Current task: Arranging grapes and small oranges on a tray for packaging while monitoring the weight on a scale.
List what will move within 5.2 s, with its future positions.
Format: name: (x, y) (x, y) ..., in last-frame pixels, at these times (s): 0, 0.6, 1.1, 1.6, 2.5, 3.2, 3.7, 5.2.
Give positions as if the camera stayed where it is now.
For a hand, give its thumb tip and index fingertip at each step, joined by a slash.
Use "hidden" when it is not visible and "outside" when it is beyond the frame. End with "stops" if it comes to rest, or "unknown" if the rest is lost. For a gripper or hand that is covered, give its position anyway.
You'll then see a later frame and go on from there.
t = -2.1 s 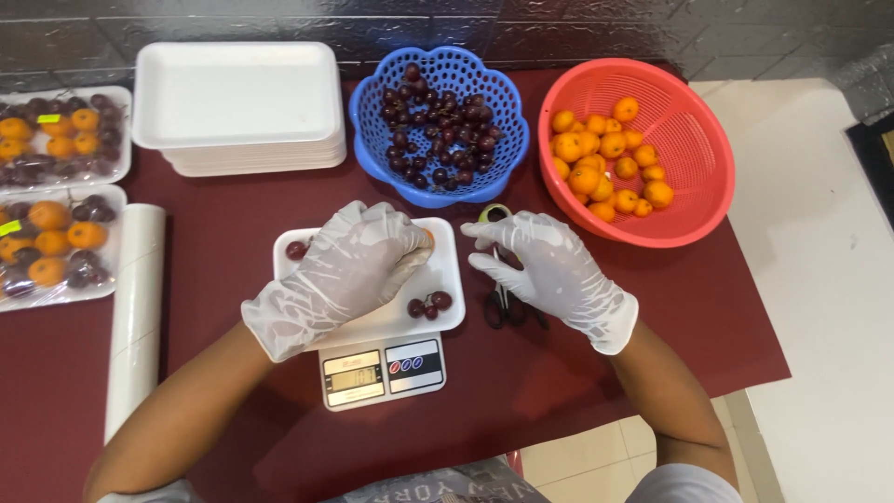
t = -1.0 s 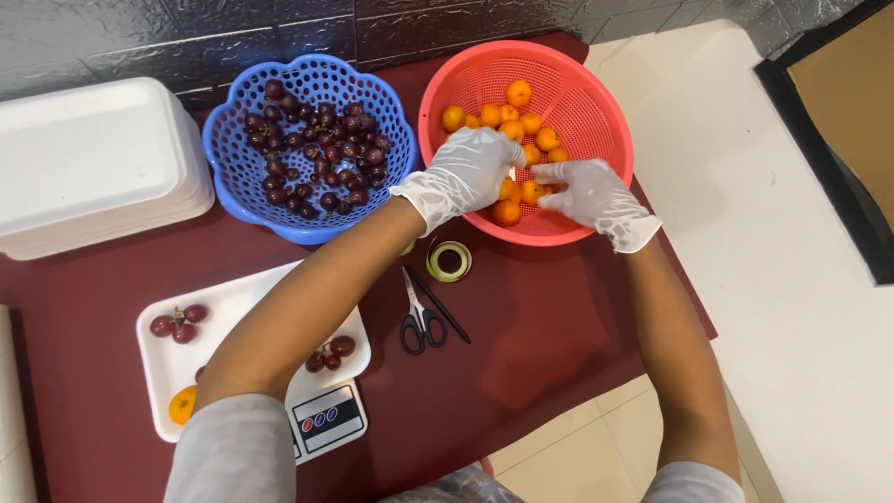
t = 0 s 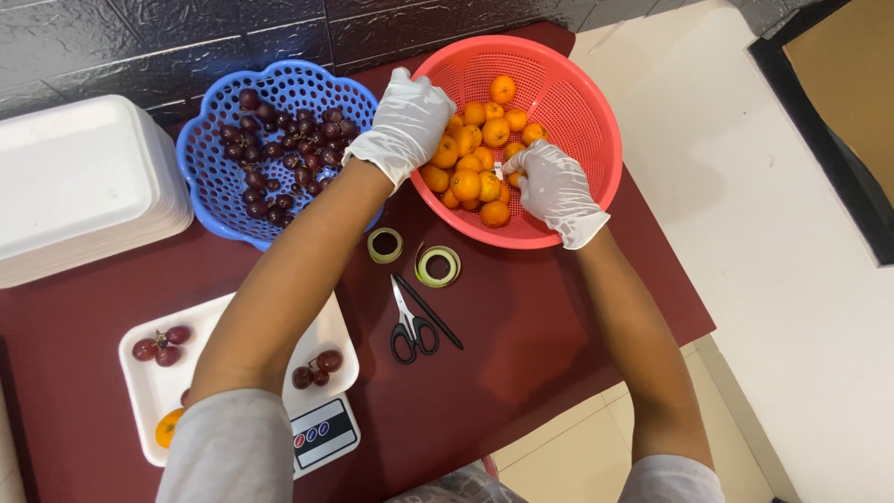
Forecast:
small orange: hidden hidden (471, 107) (399, 165) (198, 301) (192, 351) (191, 357) (182, 355)
left hand: (422, 115)/(436, 117) (436, 116)/(447, 107) (451, 123)/(481, 82) (399, 167)/(398, 143) (183, 313)/(179, 302) (120, 410)/(112, 402) (122, 411)/(134, 389) (146, 377)/(132, 352)
right hand: (522, 178)/(507, 174) (518, 169)/(508, 169) (502, 149)/(504, 108) (407, 187)/(402, 141) (214, 325)/(170, 281) (203, 374)/(184, 332) (200, 380)/(191, 341) (196, 375)/(181, 340)

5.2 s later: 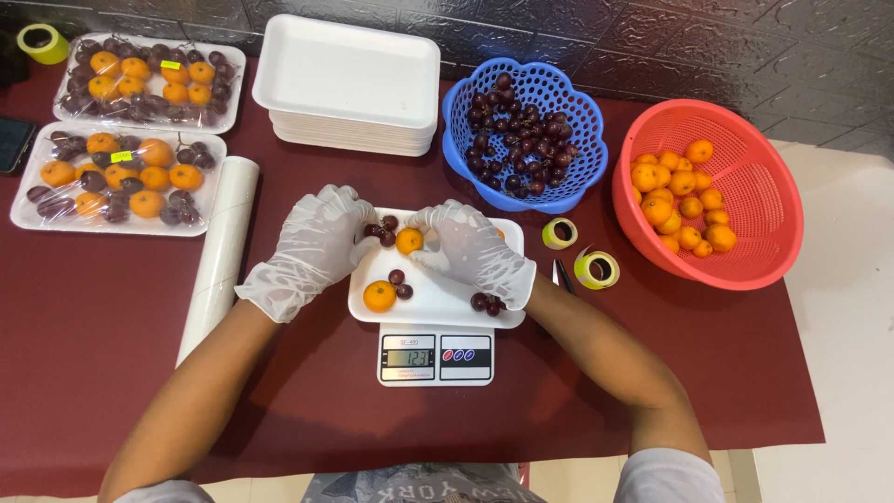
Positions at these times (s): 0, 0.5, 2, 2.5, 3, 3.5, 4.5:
left hand: (370, 247)/(369, 224) (375, 252)/(383, 203) (380, 255)/(390, 219) (377, 251)/(387, 203) (457, 313)/(458, 298) (469, 311)/(465, 299) (474, 322)/(465, 300)
right hand: (415, 260)/(414, 229) (414, 256)/(414, 222) (410, 260)/(409, 226) (432, 243)/(433, 211) (509, 308)/(511, 278) (506, 313)/(506, 289) (517, 299)/(500, 282)

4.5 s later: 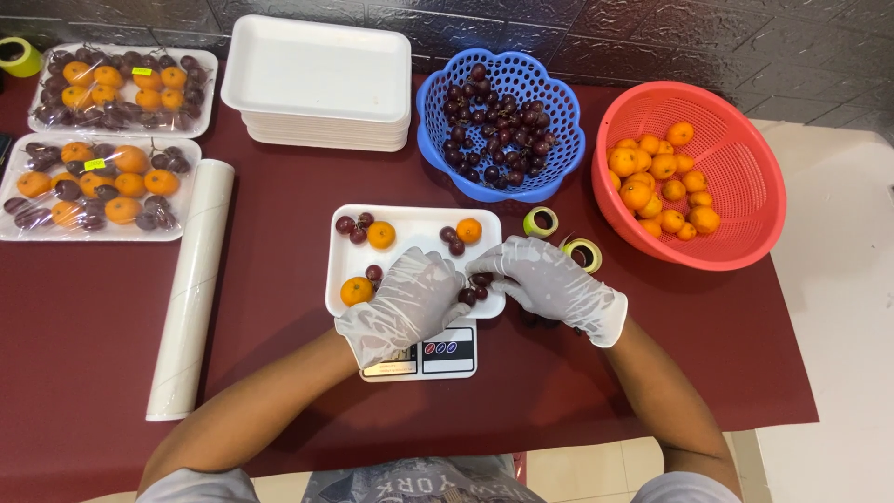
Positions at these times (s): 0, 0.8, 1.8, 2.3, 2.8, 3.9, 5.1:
left hand: (453, 314)/(444, 293) (454, 315)/(443, 298) (459, 317)/(458, 287) (469, 312)/(453, 297) (468, 314)/(462, 287) (457, 319)/(450, 298) (473, 318)/(458, 295)
right hand: (494, 289)/(477, 272) (491, 288)/(474, 271) (490, 291)/(474, 273) (490, 293)/(477, 272) (489, 292)/(477, 275) (484, 282)/(475, 270) (476, 283)/(471, 269)

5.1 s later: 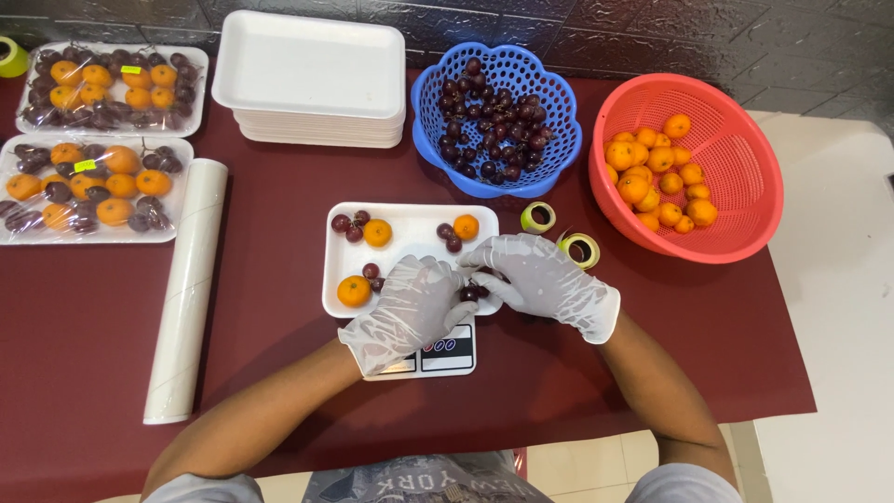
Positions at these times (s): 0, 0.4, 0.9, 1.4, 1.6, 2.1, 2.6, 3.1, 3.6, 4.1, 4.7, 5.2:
small orange: (670, 183) (670, 183) (670, 183) (670, 183) (670, 183) (670, 183) (685, 173) (708, 159) (657, 164) (527, 205) (442, 245) (438, 254)
left hand: (471, 315)/(456, 292) (476, 302)/(456, 281) (530, 228)/(509, 226) (634, 178)/(624, 175) (660, 185)/(656, 178) (658, 192)/(662, 173) (661, 176)/(665, 171) (689, 168)/(706, 144) (647, 174)/(656, 149) (528, 226)/(531, 188) (439, 268)/(447, 230) (436, 273)/(442, 241)
right hand: (474, 280)/(469, 265) (609, 168)/(608, 144) (703, 163)/(699, 149) (712, 187)/(711, 171) (707, 205)/(697, 194) (683, 195)/(686, 174) (683, 185)/(692, 161) (729, 159)/(714, 144) (665, 174)/(664, 146) (520, 225)/(528, 182) (470, 272)/(466, 244) (474, 280)/(469, 264)

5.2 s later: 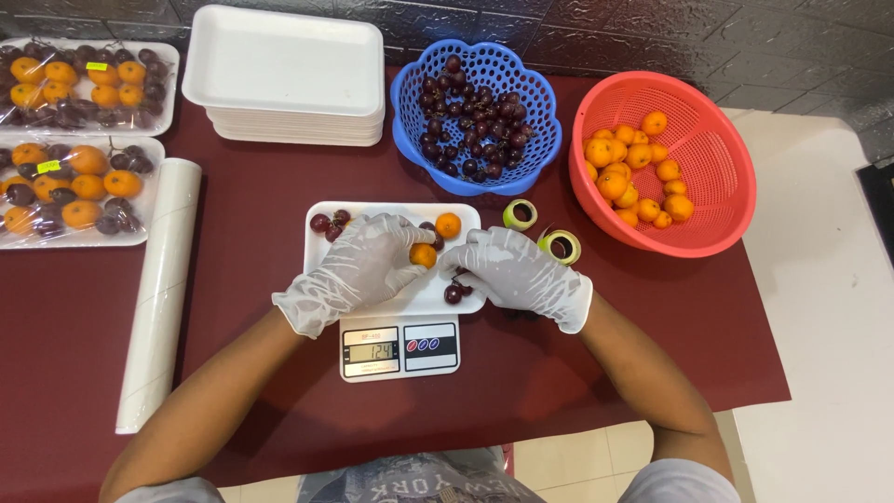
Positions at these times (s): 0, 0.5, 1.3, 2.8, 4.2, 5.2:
small orange: (422, 256) (427, 259) (439, 269) (450, 277) stops
left hand: (420, 275)/(426, 243) (427, 280)/(432, 248) (436, 286)/(447, 255) (460, 312)/(469, 254) (452, 313)/(461, 248) (450, 312)/(457, 253)
right hand: (459, 282)/(453, 265) (474, 285)/(472, 282) (464, 271)/(481, 277) (475, 290)/(473, 272) (471, 285)/(461, 277) (468, 292)/(463, 286)

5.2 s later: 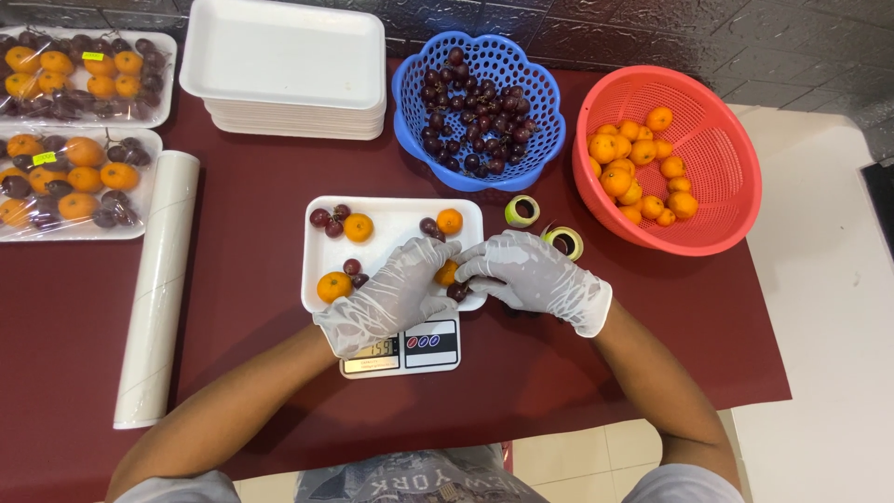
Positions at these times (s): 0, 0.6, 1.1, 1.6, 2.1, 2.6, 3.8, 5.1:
left hand: (451, 307)/(458, 249) (446, 310)/(456, 248) (442, 308)/(452, 246) (447, 307)/(456, 253) (448, 302)/(458, 251) (473, 304)/(474, 242) (452, 298)/(464, 256) (454, 290)/(459, 276)
right hand: (470, 288)/(464, 282) (470, 288)/(460, 275) (477, 277)/(469, 264) (467, 288)/(460, 282) (475, 278)/(479, 271) (485, 278)/(490, 274) (471, 302)/(469, 267) (481, 271)/(464, 253)

